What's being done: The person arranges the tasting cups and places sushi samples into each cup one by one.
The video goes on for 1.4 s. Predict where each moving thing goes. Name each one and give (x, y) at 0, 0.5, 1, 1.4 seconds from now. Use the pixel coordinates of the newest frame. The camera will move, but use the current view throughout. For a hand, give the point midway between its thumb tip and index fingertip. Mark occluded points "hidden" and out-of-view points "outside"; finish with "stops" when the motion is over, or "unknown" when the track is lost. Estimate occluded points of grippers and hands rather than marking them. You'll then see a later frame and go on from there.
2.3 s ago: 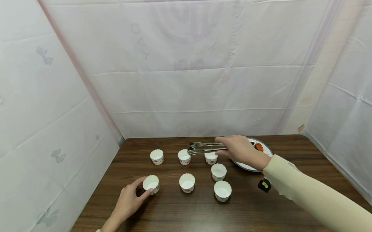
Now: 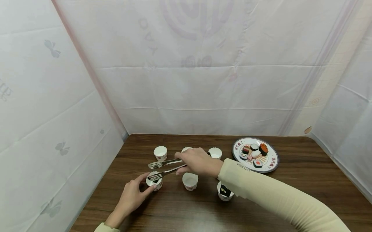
metal tongs: (174, 165) (177, 163) (189, 156) (202, 152)
left hand: (148, 180) (148, 180) (146, 175) (154, 171)
right hand: (172, 168) (175, 166) (187, 158) (197, 153)

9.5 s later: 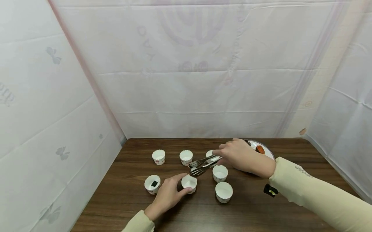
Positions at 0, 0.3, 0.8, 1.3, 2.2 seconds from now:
white-topped sushi roll: (194, 169) (190, 174) (190, 174) (189, 186) (189, 186)

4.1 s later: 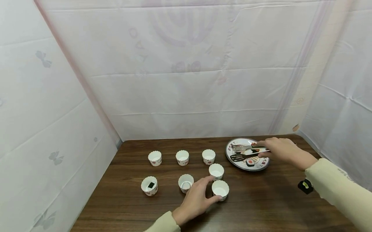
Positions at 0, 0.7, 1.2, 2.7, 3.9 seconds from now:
metal tongs: (256, 151) (263, 154) (270, 156) stops
right hand: (252, 152) (261, 155) (267, 158) stops

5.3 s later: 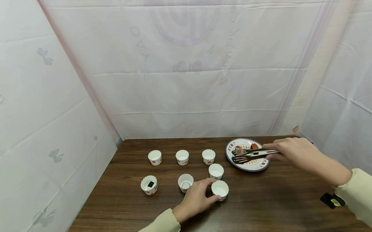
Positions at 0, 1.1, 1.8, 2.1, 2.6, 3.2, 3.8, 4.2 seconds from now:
metal tongs: (261, 153) (244, 175) (242, 175) (241, 174) (241, 174) (243, 172) (246, 165) (251, 157)
sushi roll with pink center: (239, 157) (222, 181) (221, 182) (222, 191) stops
left hand: (214, 189) (215, 189) (215, 189) (215, 189) (215, 188) (215, 189) (213, 183) (212, 170)
right hand: (261, 154) (244, 177) (242, 178) (241, 177) (241, 176) (243, 175) (245, 166) (250, 157)

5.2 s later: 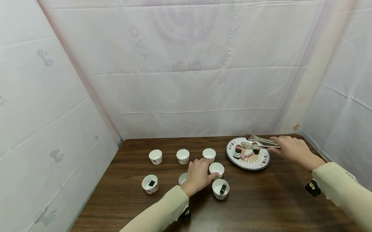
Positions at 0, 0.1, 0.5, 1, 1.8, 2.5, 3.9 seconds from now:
metal tongs: (267, 143) (268, 144) (272, 144) (274, 146) (274, 146) (275, 147) (274, 143)
right hand: (265, 145) (266, 146) (269, 146) (272, 148) (273, 149) (273, 149) (275, 145)

